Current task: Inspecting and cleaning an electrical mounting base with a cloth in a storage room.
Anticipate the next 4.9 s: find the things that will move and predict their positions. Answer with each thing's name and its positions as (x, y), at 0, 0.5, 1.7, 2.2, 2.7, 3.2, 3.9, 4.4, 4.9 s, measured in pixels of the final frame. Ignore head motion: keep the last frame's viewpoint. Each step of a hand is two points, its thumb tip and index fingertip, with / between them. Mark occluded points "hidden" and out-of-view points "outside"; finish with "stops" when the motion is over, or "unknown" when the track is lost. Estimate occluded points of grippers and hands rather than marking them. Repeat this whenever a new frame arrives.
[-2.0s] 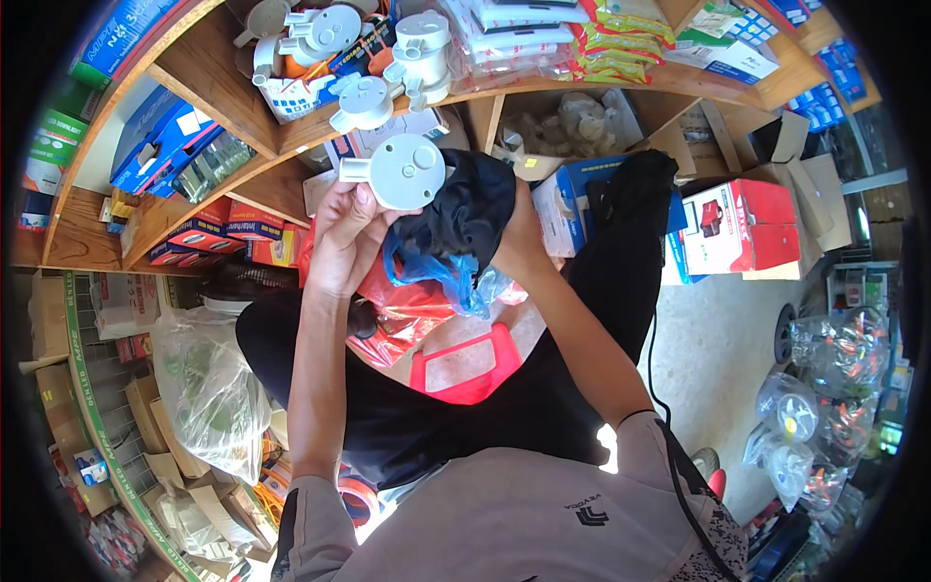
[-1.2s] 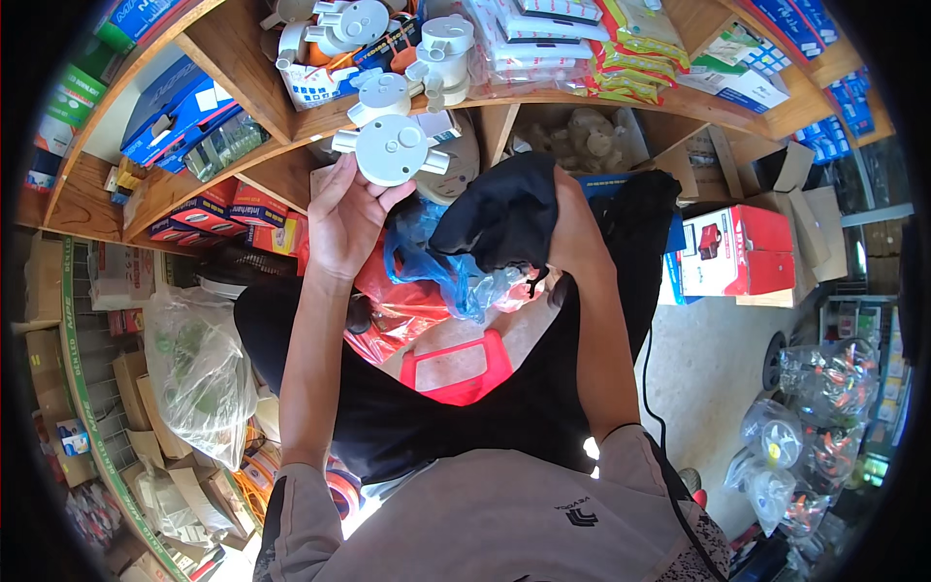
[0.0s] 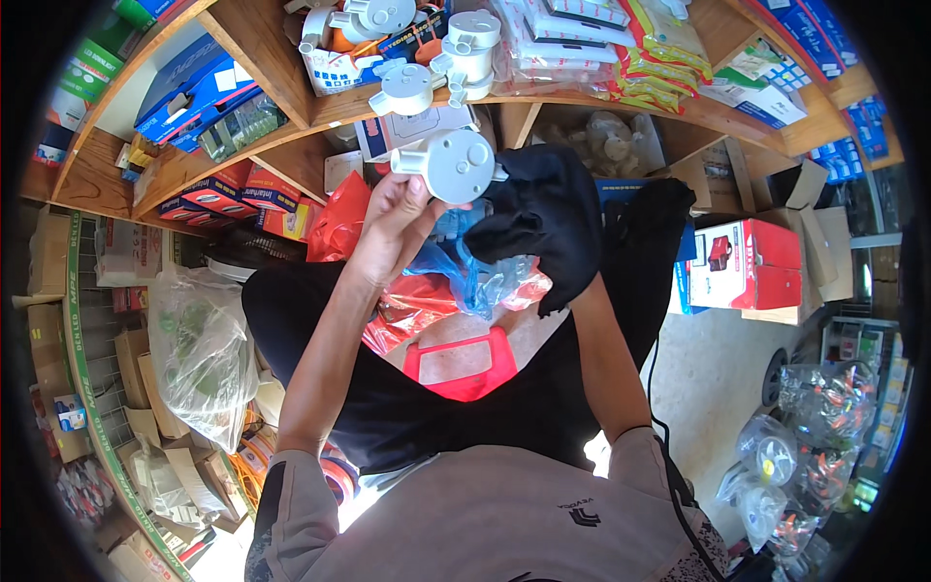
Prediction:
white round plastic junction box: (457, 166) (417, 205) (424, 156) (372, 146) (413, 180) (411, 170) (414, 173) (427, 200) (433, 222)
black cloth: (544, 221) (513, 242) (523, 226) (483, 227) (514, 234) (449, 234) (537, 224) (507, 229) (454, 270)
left hand: (413, 167)/(448, 150) (390, 147)/(399, 158) (409, 146)/(415, 111) (378, 146)/(368, 101) (374, 141)/(424, 118) (381, 150)/(437, 165) (377, 131)/(429, 135) (409, 137)/(455, 183) (446, 173)/(458, 179)
right hand: (509, 228)/(514, 194) (466, 241)/(462, 198) (474, 200)/(473, 179) (471, 200)/(470, 187) (476, 229)/(485, 181) (424, 245)/(424, 213) (486, 249)/(481, 218) (493, 251)/(482, 205) (446, 288)/(433, 247)

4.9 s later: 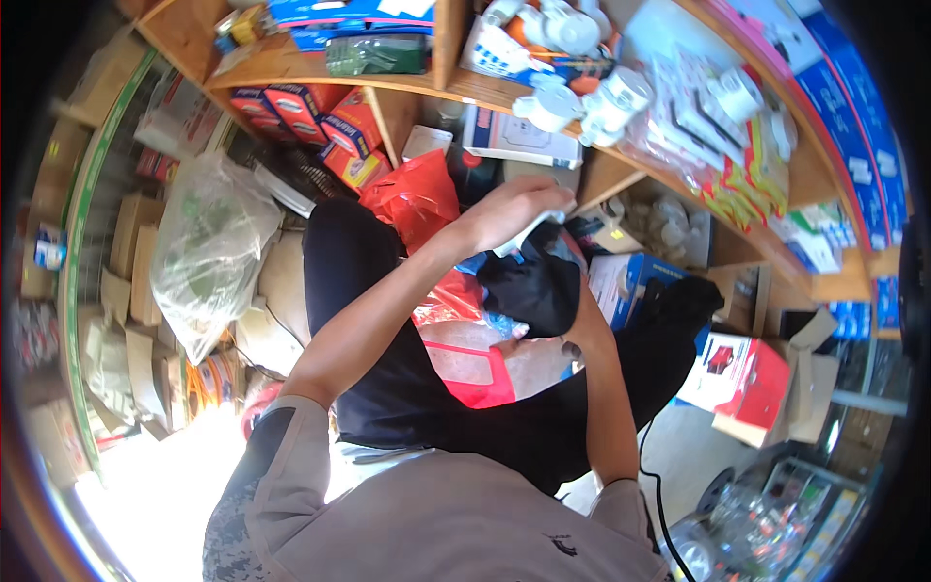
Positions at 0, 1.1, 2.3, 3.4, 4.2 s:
white round plastic junction box: (527, 233) (543, 240) (528, 231) (597, 210) (589, 206)
black cloth: (532, 284) (573, 244) (578, 255) (593, 263) (595, 249)
left hand: (562, 197)/(561, 206) (570, 202)/(558, 227) (545, 178)/(551, 236) (588, 197)/(601, 184) (594, 210)/(597, 213)
right hand: (520, 297)/(522, 255) (560, 238)/(567, 215) (569, 236)/(569, 223) (589, 241)/(591, 226) (582, 239)/(609, 208)

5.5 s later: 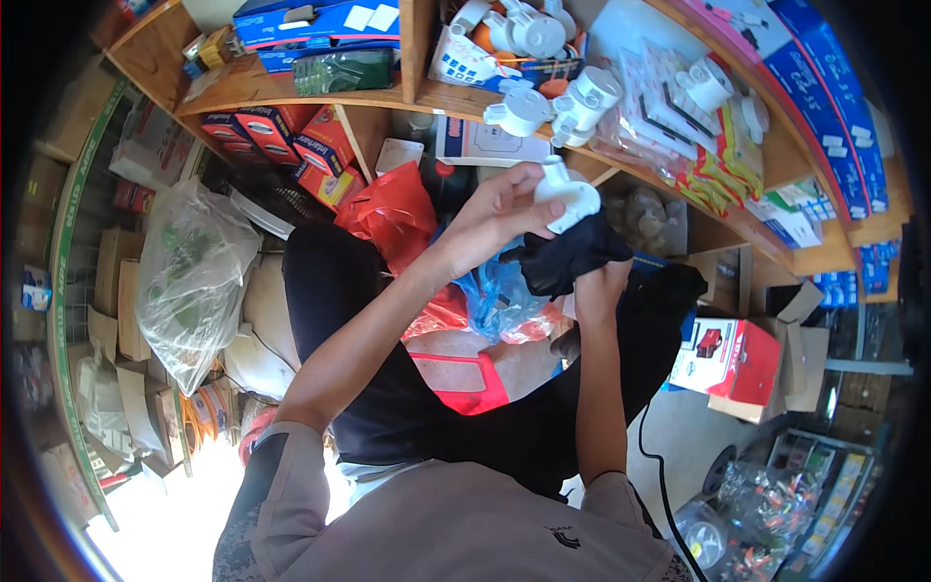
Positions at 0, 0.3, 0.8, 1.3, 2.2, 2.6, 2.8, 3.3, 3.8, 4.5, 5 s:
white round plastic junction box: (567, 201) (565, 202) (584, 216) (584, 208) (561, 234) (552, 216) (558, 238) (520, 190) (533, 171) (464, 139) (430, 111)
black cloth: (576, 252) (577, 254) (577, 259) (603, 234) (583, 251) (576, 245) (597, 245) (543, 243) (564, 214) (553, 231) (531, 239)
left hand: (557, 197)/(563, 189) (554, 192)/(560, 188) (544, 190)/(562, 192) (544, 205)/(566, 195) (577, 243)/(563, 211) (572, 240)/(568, 192) (559, 272)/(564, 212) (549, 204)/(551, 197) (542, 190)/(550, 128) (494, 174)/(500, 127) (457, 122)/(449, 100)
right hand: (584, 231)/(577, 217) (599, 232)/(591, 219) (601, 219)/(591, 202) (575, 246)/(598, 210) (592, 214)/(572, 206) (586, 222)/(580, 194) (590, 223)/(589, 207) (551, 237)/(559, 208) (575, 182)/(560, 163) (578, 212)/(567, 201) (556, 217)/(545, 207)

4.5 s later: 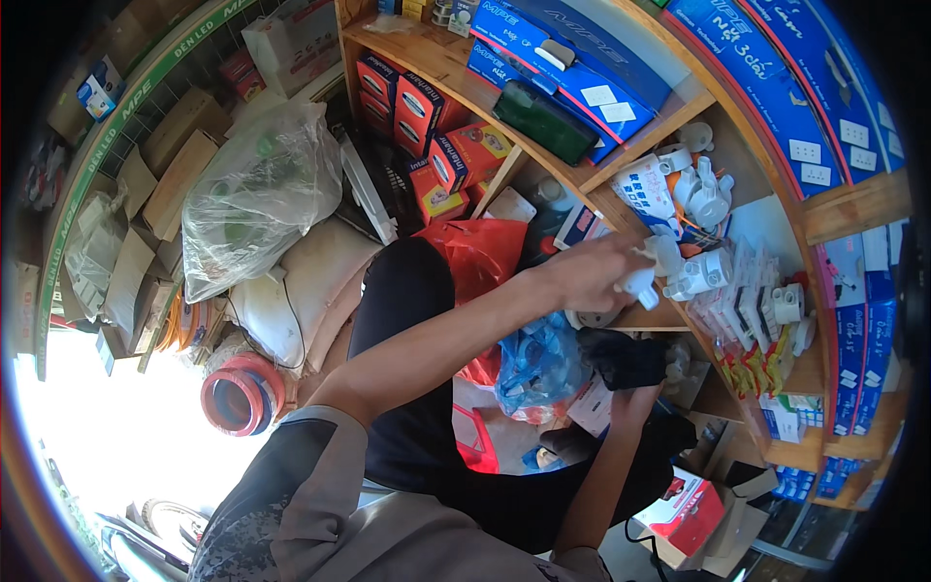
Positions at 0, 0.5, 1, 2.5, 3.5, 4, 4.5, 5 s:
white round plastic junction box: (642, 276) (604, 217) (616, 211) (605, 203) stops
black cloth: (626, 358) (604, 354) (607, 357) (622, 324) (629, 318) (660, 325) (638, 317) (644, 321)
left hand: (628, 303)/(651, 269) (608, 232)/(612, 209) (625, 234)/(621, 215) (664, 321)/(627, 326) (665, 319)/(658, 316) (671, 334)/(680, 317) (653, 323)/(663, 304) (662, 328)/(662, 309)
right hand: (652, 354)/(648, 340) (633, 348)/(627, 335) (629, 352)/(626, 338) (512, 371)/(517, 363) (555, 380)/(567, 373) (526, 368)/(542, 357) (515, 382)/(536, 364) (526, 378)/(540, 366)

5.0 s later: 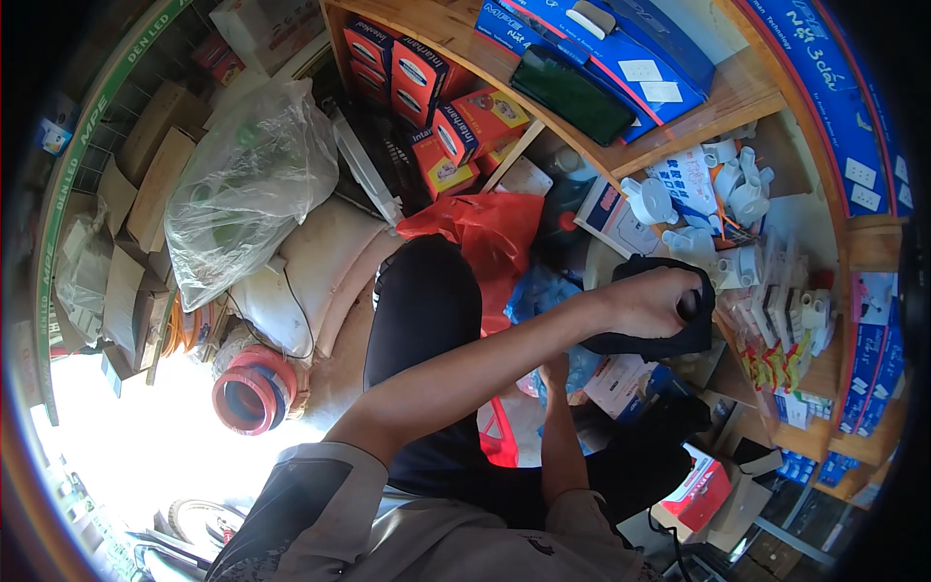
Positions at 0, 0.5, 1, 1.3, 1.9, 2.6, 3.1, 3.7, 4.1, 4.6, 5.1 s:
black cloth: (669, 323) (623, 277) (617, 314) (632, 345) (662, 374) (667, 306) (670, 307) (672, 310) (669, 304) stops
white round plastic junction box: hidden (649, 349) (675, 359) (679, 351) (693, 389) (692, 369) (702, 356) (698, 360) (695, 359) (693, 373) (692, 370)
left hand: (688, 333)/(687, 310) (648, 323)/(656, 306) (678, 325)/(659, 323) (674, 315)/(657, 318) (689, 362)/(682, 358) (687, 343)/(690, 328) (684, 332)/(694, 314) (674, 323)/(681, 323) (667, 325)/(673, 321) (672, 344)/(679, 332) (676, 340)/(677, 323)
right hand: (534, 353)/(548, 339) (664, 340)/(652, 334) (704, 357)/(703, 335) (703, 347)/(700, 326) (710, 359)/(696, 344) (725, 359)/(709, 346) (738, 354)/(722, 342) (732, 357)/(719, 346) (730, 355)/(711, 346) (721, 360)/(702, 350) (723, 357)/(705, 351)

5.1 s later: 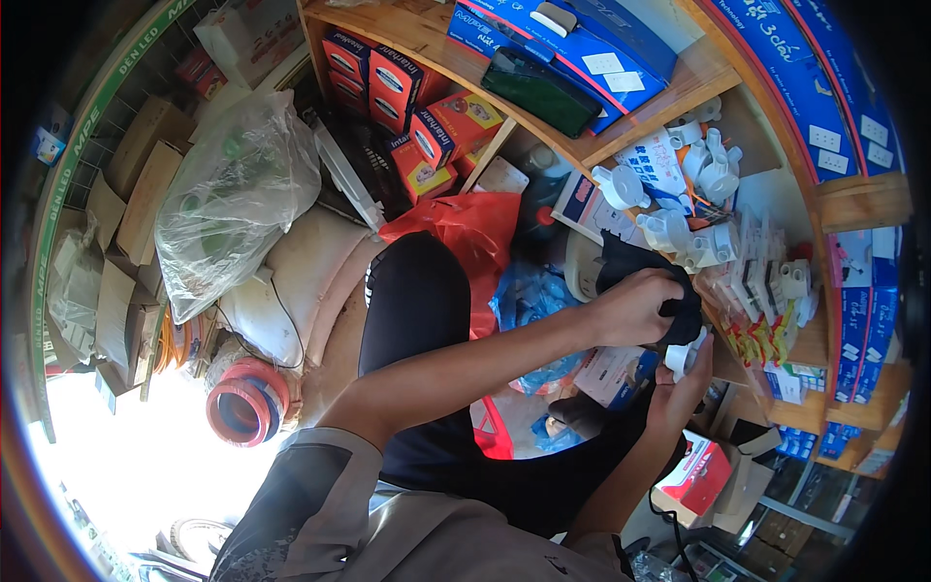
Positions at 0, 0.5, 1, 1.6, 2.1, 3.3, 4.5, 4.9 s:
black cloth: (658, 285) (659, 285) (658, 280) (661, 283) (658, 292) (652, 287) (666, 322) (659, 290)
white round plastic junction box: (685, 352) (686, 352) (693, 332) (690, 344) (679, 340) (708, 305) (690, 342) (693, 330)
left hand: (667, 322)/(667, 306) (668, 322)/(667, 308) (682, 305)/(683, 297) (682, 310)/(687, 298) (682, 302)/(678, 297) (696, 311)/(691, 310) (684, 319)/(682, 317) (671, 308)/(669, 302)
right hand: (715, 337)/(697, 333) (715, 339)/(699, 332) (715, 347)/(721, 319) (716, 352)/(691, 327) (669, 346)/(688, 318) (702, 324)/(698, 309) (710, 330)/(701, 312) (718, 337)/(703, 323)

